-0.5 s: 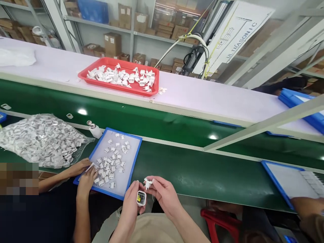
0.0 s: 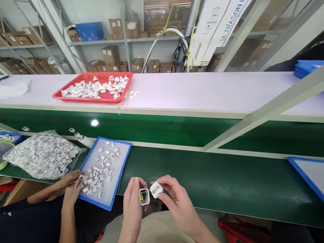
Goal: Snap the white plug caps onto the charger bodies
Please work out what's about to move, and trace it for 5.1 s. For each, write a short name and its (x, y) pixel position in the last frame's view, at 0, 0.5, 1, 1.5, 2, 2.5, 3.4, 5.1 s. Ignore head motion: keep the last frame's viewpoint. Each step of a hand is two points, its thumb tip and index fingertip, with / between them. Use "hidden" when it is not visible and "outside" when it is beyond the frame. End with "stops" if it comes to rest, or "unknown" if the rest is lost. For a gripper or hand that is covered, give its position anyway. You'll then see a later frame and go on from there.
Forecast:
white charger body: (144, 196) (203, 196) (204, 203) (200, 216) (201, 219) (211, 230) (212, 203) hidden
white plug cap: (156, 190) (185, 194) (186, 198) (181, 206) (182, 205) (188, 208) (189, 193) hidden
left hand: (137, 178)/(144, 187) (174, 175)/(177, 185) (175, 179)/(177, 188) (172, 188)/(171, 187) (169, 190)/(177, 201) (173, 197)/(181, 203) (171, 176)/(185, 190) unknown
right hand: (157, 190)/(154, 186) (185, 197)/(179, 195) (188, 197)/(182, 198) (183, 205)/(177, 208) (182, 203)/(179, 206) (186, 211)/(183, 213) (202, 196)/(191, 182) unknown

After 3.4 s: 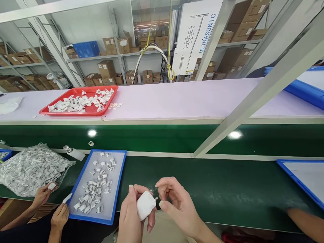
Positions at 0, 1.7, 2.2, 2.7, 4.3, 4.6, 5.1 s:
white charger body: (91, 144) (91, 144) (91, 144) (89, 144) outside outside (17, 193)
white plug cap: hidden hidden hidden hidden (108, 164) (109, 166) (122, 175)

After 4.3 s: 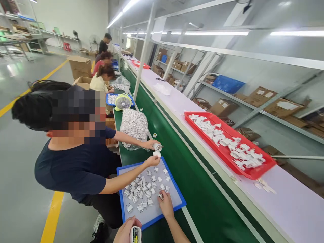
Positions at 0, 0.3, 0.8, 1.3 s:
white charger body: (136, 235) outside outside hidden
white plug cap: (161, 196) (171, 212) outside outside
left hand: (139, 212)/(139, 227) (160, 237)/outside outside outside
right hand: (157, 194)/(158, 194) (174, 205)/(172, 207) outside outside

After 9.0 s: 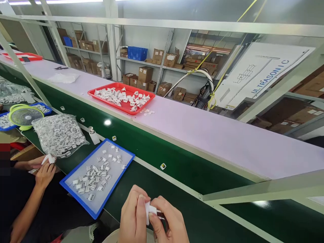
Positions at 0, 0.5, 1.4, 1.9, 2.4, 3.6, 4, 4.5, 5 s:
white charger body: (147, 213) (168, 222) hidden hidden hidden hidden hidden hidden hidden
white plug cap: (153, 211) (174, 226) hidden hidden hidden hidden hidden hidden hidden
white charger body: (163, 166) (163, 166) (163, 166) (186, 176) (145, 150) (132, 181) hidden hidden hidden
white charger body: (114, 138) (114, 138) (114, 138) (114, 138) (114, 138) (132, 182) (93, 187) (84, 182) (110, 169)
white plug cap: (124, 167) (124, 167) (124, 167) (124, 167) (124, 167) (124, 167) (124, 167) (118, 159) (123, 171)
left hand: (140, 193)/(149, 206) (175, 225)/(167, 213) (158, 219)/(156, 223) unknown
right hand: (148, 211)/(145, 207) (174, 216)/(170, 222) unknown

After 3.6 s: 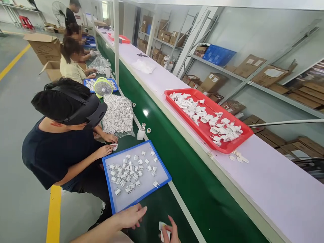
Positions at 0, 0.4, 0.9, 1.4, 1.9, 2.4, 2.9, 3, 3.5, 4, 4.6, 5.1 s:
white charger body: (165, 236) (123, 209) (113, 194) outside outside hidden hidden hidden hidden hidden hidden hidden
white plug cap: (155, 184) (155, 184) (151, 177) (174, 238) outside outside outside outside outside outside outside outside
left hand: (149, 205)/(144, 215) (131, 188)/(137, 203) (122, 181)/(127, 190) (169, 216)/(168, 228) outside outside outside outside outside outside outside outside
right hand: (161, 223)/(163, 213) (152, 193)/(154, 187) (147, 175)/(149, 174) (172, 242)/(170, 229) outside outside outside outside outside outside unknown

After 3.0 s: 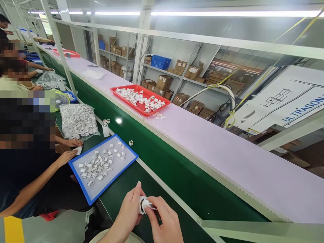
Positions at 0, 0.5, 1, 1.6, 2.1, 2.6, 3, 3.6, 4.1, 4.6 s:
white charger body: (142, 205) (142, 209) (144, 207) (149, 203) (147, 206) (143, 207) (146, 210) (145, 208) (145, 210) (153, 215)
white plug cap: (146, 205) (147, 208) (150, 207) (158, 204) (154, 207) (150, 210) (150, 212) (149, 209) (148, 210) (157, 217)
left hand: (142, 179)/(143, 200) (140, 185)/(143, 204) (143, 187)/(146, 201) (144, 189)/(153, 197) (140, 196)/(150, 198) (139, 202)/(149, 200) (141, 199)/(150, 204) (142, 191)/(149, 204) (142, 192)/(149, 206) (154, 199)/(152, 215)
right hand: (147, 206)/(143, 203) (147, 207)/(143, 207) (150, 205)/(147, 204) (157, 203)/(155, 198) unknown

